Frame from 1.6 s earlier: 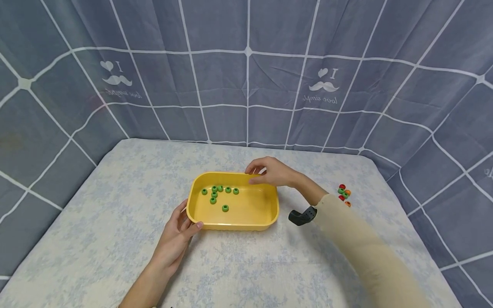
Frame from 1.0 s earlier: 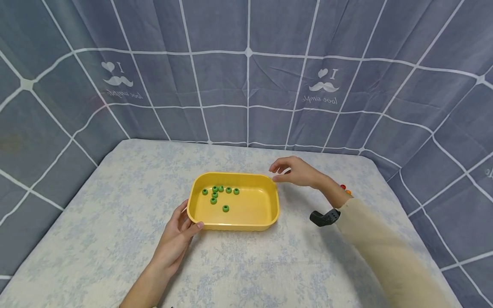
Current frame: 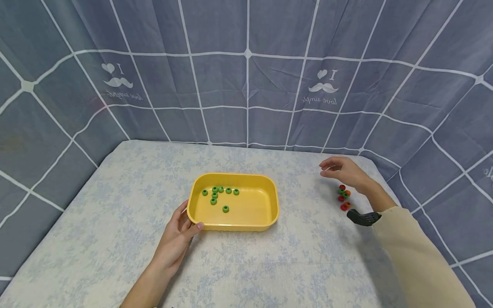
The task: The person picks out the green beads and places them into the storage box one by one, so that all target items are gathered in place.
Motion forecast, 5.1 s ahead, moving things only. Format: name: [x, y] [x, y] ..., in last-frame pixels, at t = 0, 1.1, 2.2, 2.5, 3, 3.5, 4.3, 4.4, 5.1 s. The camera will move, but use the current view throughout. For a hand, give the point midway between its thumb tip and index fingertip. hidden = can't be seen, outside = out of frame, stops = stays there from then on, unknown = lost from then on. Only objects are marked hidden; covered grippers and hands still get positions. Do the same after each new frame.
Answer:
green bead: [345, 197] [345, 197] [337, 191] [339, 188] [326, 181] [307, 178] [273, 178] [268, 178] [245, 177]
right hand: [318, 170] [341, 195] [334, 193] [335, 190] [322, 183] [304, 181] [269, 180] [265, 180] [241, 179]

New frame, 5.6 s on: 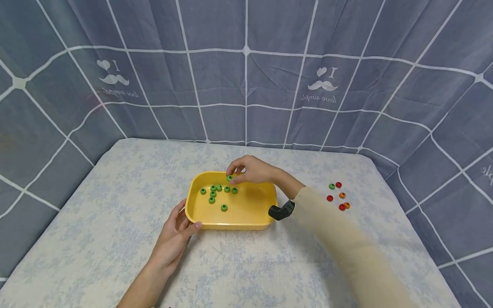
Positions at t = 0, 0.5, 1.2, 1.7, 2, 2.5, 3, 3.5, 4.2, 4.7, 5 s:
green bead: [230, 178] [246, 222] stops
green bead: [332, 186] [332, 186] [332, 186] [332, 186] [332, 186] [332, 186] [332, 186] [332, 186] [334, 182] [323, 171] [308, 169]
right hand: [226, 181] [224, 179] [240, 176] [261, 173] [276, 169] [303, 165] [322, 172] [328, 184] [329, 186] [318, 174] [305, 172]

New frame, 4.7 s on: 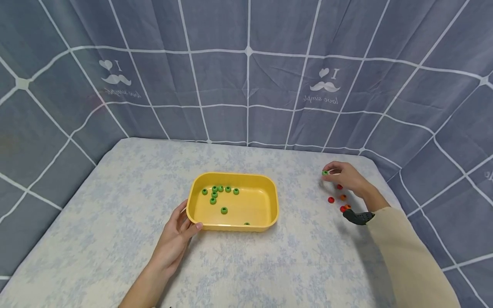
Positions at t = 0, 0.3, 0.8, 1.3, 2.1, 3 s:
green bead: [325, 173] [310, 170] [285, 171] [268, 173] [237, 179] [221, 193]
right hand: [320, 176] [306, 173] [282, 174] [264, 176] [233, 183] [229, 182]

